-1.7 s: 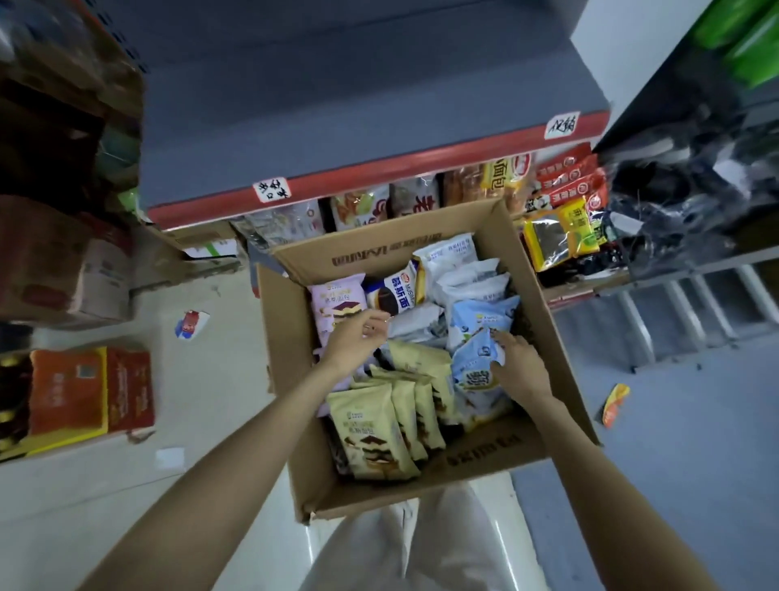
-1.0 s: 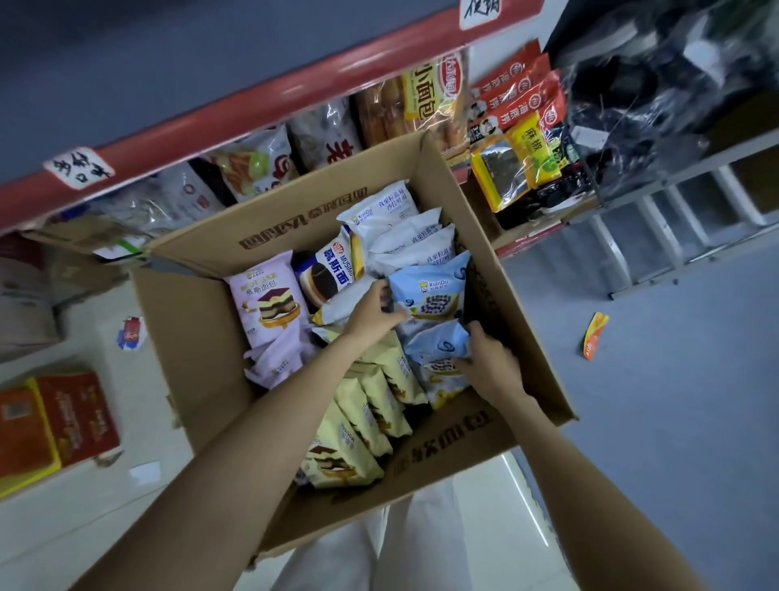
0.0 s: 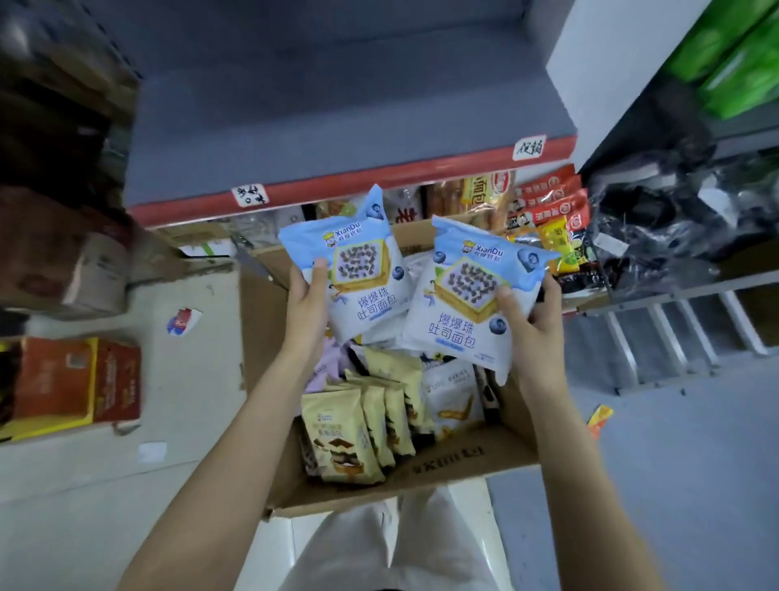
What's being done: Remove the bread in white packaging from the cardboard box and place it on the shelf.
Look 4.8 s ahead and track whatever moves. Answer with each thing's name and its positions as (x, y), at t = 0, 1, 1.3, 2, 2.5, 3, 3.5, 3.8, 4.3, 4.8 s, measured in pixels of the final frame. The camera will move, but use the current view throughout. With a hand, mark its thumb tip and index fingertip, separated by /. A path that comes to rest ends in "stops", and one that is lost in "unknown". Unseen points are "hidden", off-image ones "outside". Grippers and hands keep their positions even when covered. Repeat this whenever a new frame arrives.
light blue toast bread packet: (475, 296) hidden hidden outside outside stops
light blue toast bread packet: (353, 268) hidden hidden outside outside hidden hidden hidden hidden hidden
white blueberry toast packet: (449, 307) (449, 307) (449, 307) (449, 307) (449, 307) (449, 307) (449, 307) (450, 320) (447, 321) (439, 330)

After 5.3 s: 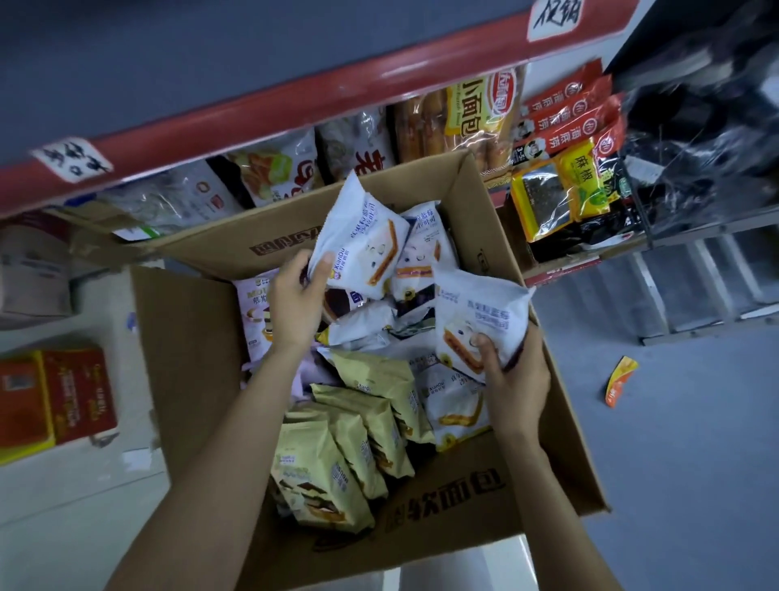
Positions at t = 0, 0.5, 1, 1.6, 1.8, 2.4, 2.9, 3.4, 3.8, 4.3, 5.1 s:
white blueberry toast packet: (478, 320) (386, 338) hidden hidden hidden hidden hidden hidden hidden hidden hidden
white blueberry toast packet: (362, 241) (159, 299) hidden hidden hidden hidden hidden hidden hidden hidden hidden
white blueberry toast packet: (420, 253) (420, 253) (420, 253) (420, 253) (420, 253) (420, 253) (420, 253) (420, 253) (405, 257) (399, 247) hidden
left hand: (330, 250)/(318, 283) (36, 230)/(13, 242) unknown
right hand: (481, 336)/(499, 329) (432, 313)/(486, 222) unknown

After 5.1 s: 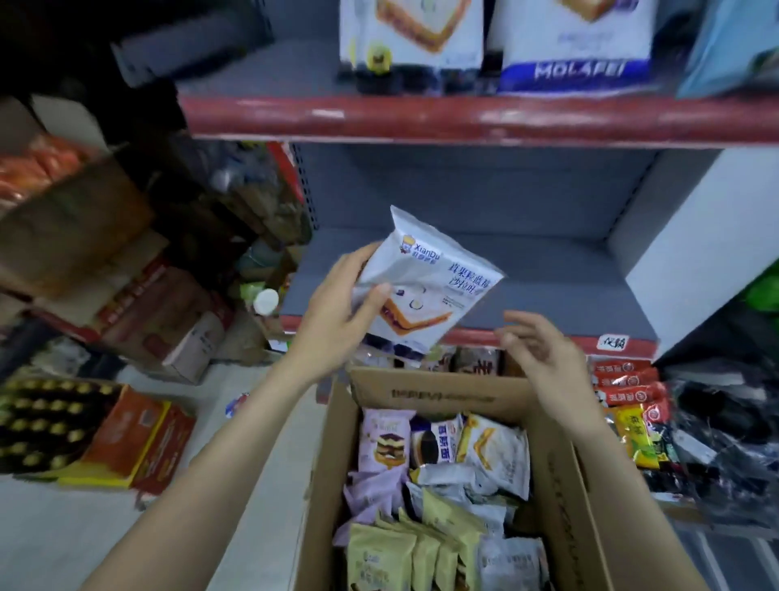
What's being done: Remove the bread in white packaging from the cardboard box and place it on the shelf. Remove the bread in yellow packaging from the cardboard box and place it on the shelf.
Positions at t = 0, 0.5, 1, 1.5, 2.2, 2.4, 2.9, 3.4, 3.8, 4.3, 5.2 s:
white blueberry toast packet: (420, 290) outside outside outside hidden hidden hidden hidden hidden hidden (437, 12)
yellow mousse bread packet: (379, 561) (379, 561) (379, 561) (379, 561) (379, 561) (379, 561) (379, 561) (386, 590) (383, 568) (335, 454) outside
yellow mousse bread packet: (447, 558) (447, 558) (447, 558) (447, 558) (447, 558) (447, 558) (447, 558) (406, 532) (417, 525) (454, 451) outside
left hand: (390, 280)/(392, 241) outside (425, 1)/outside (423, 31)/outside (378, 392)/(381, 385) (365, 475)/(370, 459) (369, 573)/(392, 509) (369, 588)/(374, 531) (363, 577)/(367, 534) (326, 453)/(289, 413) outside
right hand: (503, 338)/(498, 316) (486, 58)/outside (473, 81)/outside (480, 42)/(495, 10) (479, 441)/(472, 432) (472, 502)/(470, 481) (430, 569)/(445, 534) (422, 549)/(428, 528) (433, 556)/(445, 526) (456, 435)/(463, 383) outside

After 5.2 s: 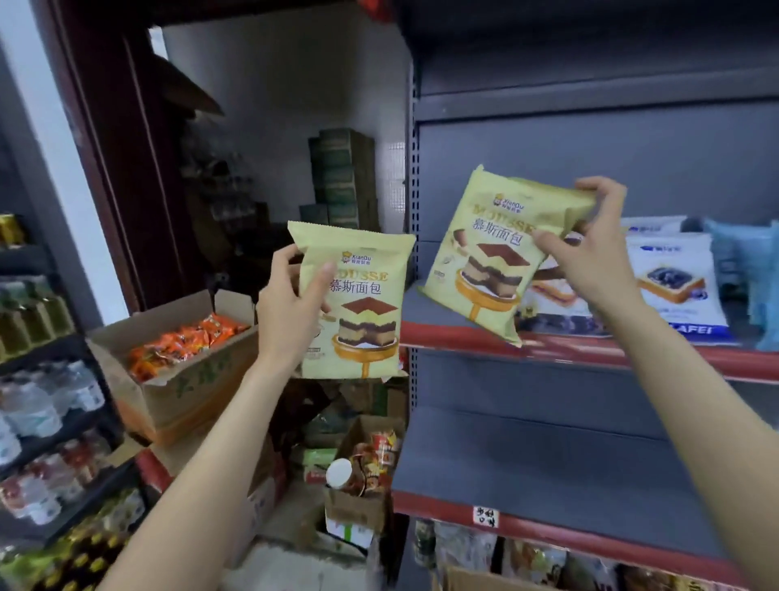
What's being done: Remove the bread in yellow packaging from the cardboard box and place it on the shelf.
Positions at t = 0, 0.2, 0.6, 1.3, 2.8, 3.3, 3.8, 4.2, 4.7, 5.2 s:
yellow mousse bread packet: (351, 302) (341, 264) (374, 240) (447, 248) hidden hidden hidden hidden (450, 223) (450, 223)
yellow mousse bread packet: outside outside outside outside outside outside outside (477, 560) (413, 319) (436, 247)
yellow mousse bread packet: (502, 253) (459, 218) (443, 248) (417, 241) hidden hidden hidden hidden hidden hidden
yellow mousse bread packet: outside outside outside outside outside outside outside outside (534, 344) (502, 243)
left hand: (329, 261)/(311, 248) (319, 227)/(305, 216) (351, 209)/(340, 206) (423, 237)/(403, 218) outside outside outside (436, 496)/(427, 510) (380, 266)/(386, 286) (423, 210)/(413, 223)
right hand: (539, 232)/(574, 188) (489, 202)/(504, 166) (461, 224)/(459, 201) (447, 254)/(462, 227) outside outside outside (599, 553)/(596, 526) (566, 308)/(555, 307) (542, 213)/(545, 206)

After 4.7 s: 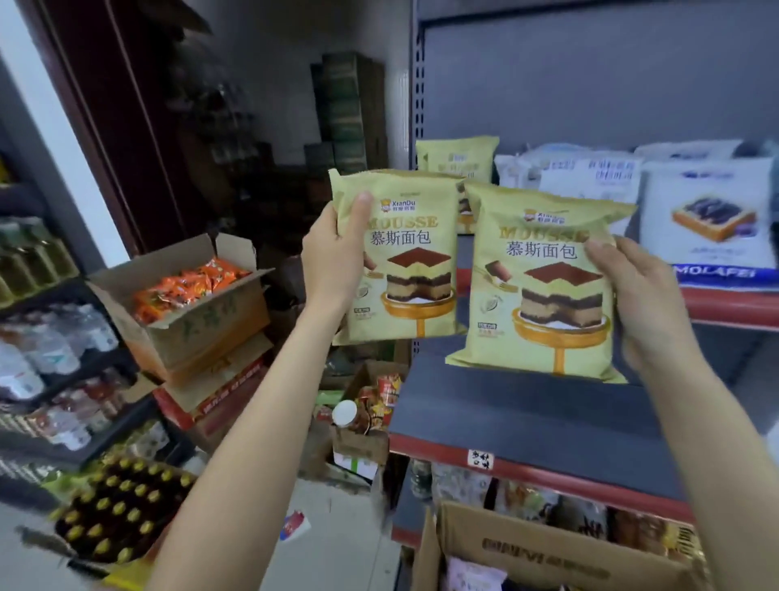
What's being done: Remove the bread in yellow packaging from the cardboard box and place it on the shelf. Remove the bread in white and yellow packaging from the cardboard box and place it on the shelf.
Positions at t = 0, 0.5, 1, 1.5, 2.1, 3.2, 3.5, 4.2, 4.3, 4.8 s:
yellow mousse bread packet: (399, 256) (437, 177) (441, 152) (441, 152) hidden hidden hidden hidden hidden hidden
yellow mousse bread packet: (542, 286) (513, 167) (446, 208) (432, 199) hidden hidden hidden hidden hidden hidden
white and yellow toast packet: outside outside outside outside outside outside outside (536, 589) (535, 578) (564, 549)
left hand: (363, 193)/(373, 218) (423, 132)/(413, 150) (397, 171)/(394, 159) (429, 230)/(437, 216) outside outside outside (523, 576)/(519, 560) (520, 563)/(515, 549) (551, 532)/(543, 514)
right hand: (584, 244)/(570, 243) (564, 125)/(570, 118) (483, 201)/(513, 178) (474, 260)/(478, 227) outside outside outside outside outside outside

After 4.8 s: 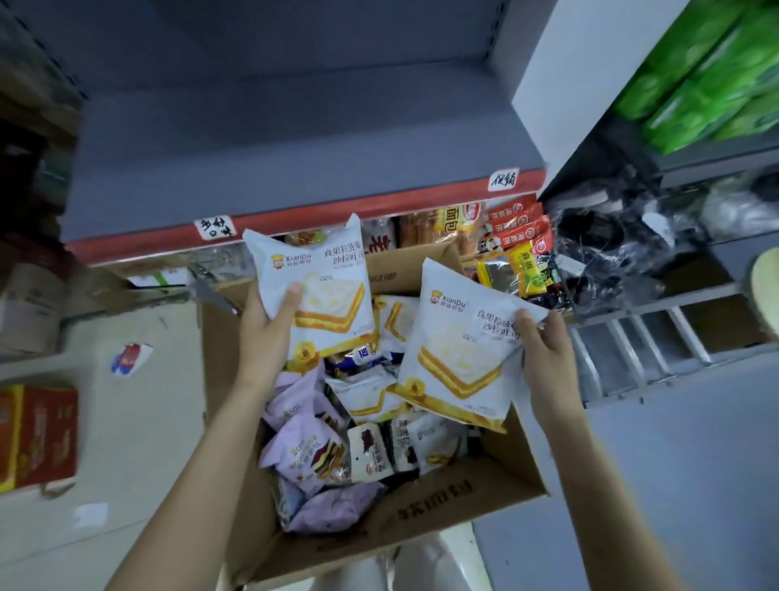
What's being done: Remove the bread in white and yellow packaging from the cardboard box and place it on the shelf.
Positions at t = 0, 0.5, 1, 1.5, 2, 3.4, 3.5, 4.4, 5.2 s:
white and yellow toast packet: (314, 292) (366, 216) (428, 108) (422, 89) (479, 58) hidden hidden hidden hidden
white and yellow toast packet: (465, 345) (522, 160) (510, 40) (487, 28) outside hidden hidden hidden hidden
white and yellow toast packet: (365, 394) (365, 394) (365, 394) hidden hidden (375, 390) (375, 392) (339, 367) (329, 370)
white and yellow toast packet: (396, 322) (396, 322) (396, 322) (396, 322) (396, 322) (399, 324) (402, 326) (399, 338) (394, 322)
left hand: (296, 283)/(290, 266) (343, 204)/(334, 187) (405, 90)/(393, 79) (407, 77)/(394, 76) (458, 36)/(441, 30) (357, 396)/(352, 364) (357, 391)/(352, 367) (328, 368)/(309, 365) (319, 373)/(302, 372)
right hand: (522, 308)/(525, 329) (582, 120)/(567, 138) (552, 1)/(558, 16) (513, 33)/(516, 14) (484, 81)/(498, 27) (401, 331)/(405, 287) (408, 338)/(409, 291) (413, 345)/(423, 321) (412, 325)/(415, 328)

